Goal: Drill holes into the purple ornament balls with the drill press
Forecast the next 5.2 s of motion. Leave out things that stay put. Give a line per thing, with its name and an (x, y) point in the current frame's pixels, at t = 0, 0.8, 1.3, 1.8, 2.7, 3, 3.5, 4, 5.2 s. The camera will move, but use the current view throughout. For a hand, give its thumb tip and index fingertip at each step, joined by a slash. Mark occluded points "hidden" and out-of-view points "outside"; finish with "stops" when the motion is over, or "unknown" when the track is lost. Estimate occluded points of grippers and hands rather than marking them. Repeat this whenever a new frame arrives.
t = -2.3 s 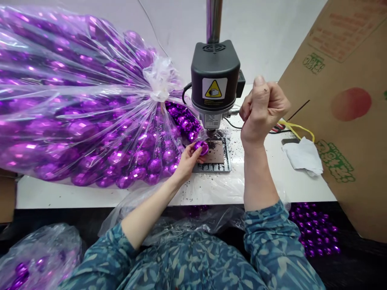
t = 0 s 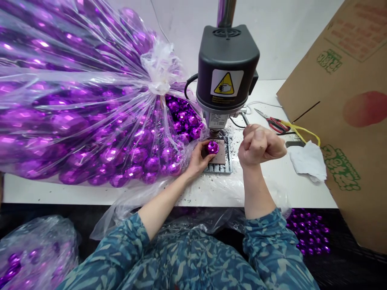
drill press feed lever: (246, 121) (247, 114) (250, 113) (252, 114) (254, 114) (254, 115) (253, 114) (251, 116) (248, 121)
purple ornament ball: (213, 147) (194, 221) hidden hidden hidden hidden hidden hidden hidden
purple ornament ball: hidden hidden hidden (189, 124) (206, 146) (209, 146) (212, 147) stops
left hand: (215, 154)/(210, 143) (189, 227)/(200, 227) (194, 135)/(201, 133) (195, 124)/(195, 122) (209, 148)/(202, 139) (213, 151)/(206, 138) (215, 153)/(210, 142) stops
right hand: (254, 132)/(258, 151) (298, 67)/(275, 101) (289, 69)/(272, 106) (284, 70)/(270, 109) (299, 78)/(272, 111) (301, 78)/(273, 112) (293, 75)/(271, 114) (283, 91)/(269, 125) (261, 123)/(259, 145)

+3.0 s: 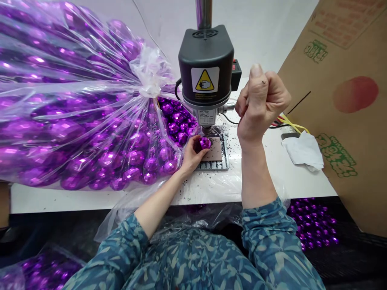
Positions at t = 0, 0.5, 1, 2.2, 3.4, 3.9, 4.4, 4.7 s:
drill press feed lever: (235, 106) (235, 106) (233, 108) (233, 114) (229, 112) (231, 110) (234, 107) (234, 108)
left hand: (209, 148)/(201, 136) (211, 150)/(205, 139) (213, 150)/(204, 140) (213, 150)/(204, 141) (225, 251)/(229, 242) (231, 250)/(235, 244) (195, 129)/(197, 125) (189, 122)/(187, 119)
right hand: (267, 66)/(254, 103) (261, 65)/(253, 105) (256, 80)/(253, 116) (244, 114)/(248, 137) (256, 70)/(251, 95) (256, 67)/(253, 99) (257, 66)/(252, 102) (266, 64)/(253, 105)

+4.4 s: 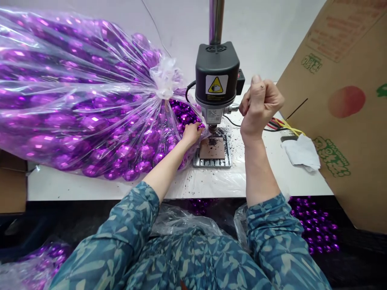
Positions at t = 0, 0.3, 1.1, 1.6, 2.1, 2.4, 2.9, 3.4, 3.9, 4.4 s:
purple ornament ball: hidden (191, 124) (203, 145) (209, 143) (212, 144) (212, 144) (212, 144) (212, 143) (212, 171) hidden
left hand: (200, 130)/(202, 126) (195, 123)/(194, 120) (205, 146)/(199, 140) (212, 147)/(205, 138) (219, 150)/(210, 140) (219, 149)/(210, 140) (218, 149)/(210, 140) (218, 149)/(210, 140) (216, 181)/(217, 171) (200, 154)/(208, 149)
right hand: (258, 76)/(254, 105) (264, 75)/(254, 106) (258, 80)/(252, 109) (262, 81)/(251, 109) (264, 81)/(253, 110) (257, 93)/(254, 119) (248, 112)/(251, 131) (247, 108)/(249, 131) (264, 63)/(259, 96) (268, 67)/(258, 96)

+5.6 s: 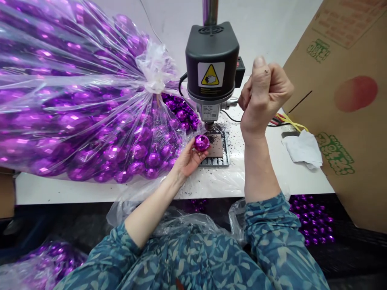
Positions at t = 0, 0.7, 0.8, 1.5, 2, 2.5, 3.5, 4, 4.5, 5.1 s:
drill press feed lever: (238, 101) (239, 103) (240, 101) (237, 101) (236, 104) (234, 108) (232, 104) (235, 101) (241, 103) (243, 103)
purple ornament ball: (202, 143) (198, 140) (200, 139) (208, 142) (209, 142) (209, 142) (205, 206) hidden hidden hidden
purple ornament ball: hidden hidden hidden hidden hidden hidden hidden hidden (193, 123) (201, 144)
left hand: (197, 136)/(202, 139) (202, 140)/(194, 135) (202, 141)/(196, 135) (213, 147)/(206, 136) (215, 148)/(207, 136) (215, 148)/(207, 136) (211, 213)/(211, 198) (190, 139)/(194, 131) (198, 127)/(191, 118) (202, 143)/(199, 137)
right hand: (270, 57)/(257, 94) (274, 61)/(256, 96) (272, 58)/(256, 96) (272, 62)/(256, 96) (263, 74)/(257, 108) (249, 108)/(252, 130) (251, 64)/(255, 88) (268, 54)/(258, 90) (263, 58)/(256, 96) (274, 58)/(257, 97)

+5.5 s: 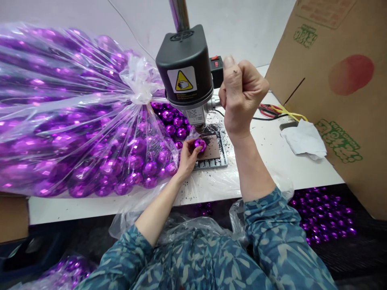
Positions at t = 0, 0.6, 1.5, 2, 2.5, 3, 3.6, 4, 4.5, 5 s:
drill press feed lever: (221, 102) (219, 103) (216, 105) (219, 108) (218, 105) (212, 102) (215, 101) (217, 102) stops
purple ornament ball: (200, 146) (204, 146) (204, 144) (204, 144) (204, 143) (209, 216) hidden hidden hidden hidden
purple ornament ball: hidden hidden hidden hidden hidden hidden hidden (180, 131) (196, 149) (199, 145)
left hand: (201, 145)/(195, 141) (209, 146)/(200, 140) (211, 147)/(202, 137) (210, 147)/(202, 137) (211, 146)/(202, 137) (213, 228)/(217, 219) (189, 133)/(189, 131) (182, 134)/(180, 123) (198, 149)/(192, 143) (203, 147)/(197, 138)
right hand: (232, 57)/(235, 94) (228, 58)/(236, 94) (226, 81)/(237, 114) (228, 108)/(236, 128) (227, 96)/(238, 122) (236, 50)/(235, 88) (229, 49)/(234, 90) (234, 50)/(234, 91) (239, 53)/(235, 91) (224, 55)/(235, 95)

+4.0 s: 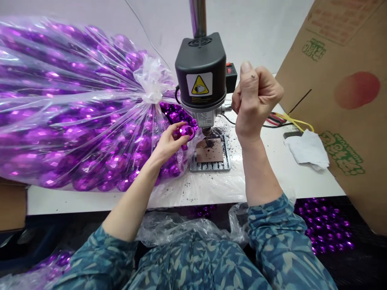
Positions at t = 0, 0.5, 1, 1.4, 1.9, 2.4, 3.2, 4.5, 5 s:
purple ornament ball: (186, 132) (200, 150) (203, 147) (209, 146) (209, 147) (209, 146) (209, 220) hidden hidden
left hand: (188, 136)/(187, 124) (202, 151)/(197, 145) (207, 149)/(201, 141) (214, 151)/(207, 140) (214, 151)/(205, 141) (214, 152)/(206, 142) (213, 238)/(216, 221) (195, 146)/(195, 142) (204, 144)/(199, 139)
right hand: (257, 62)/(248, 99) (261, 66)/(249, 99) (247, 66)/(249, 103) (261, 67)/(249, 103) (245, 98)/(249, 125) (238, 121)/(245, 139) (246, 65)/(248, 100) (256, 66)/(250, 102) (253, 72)/(249, 102)

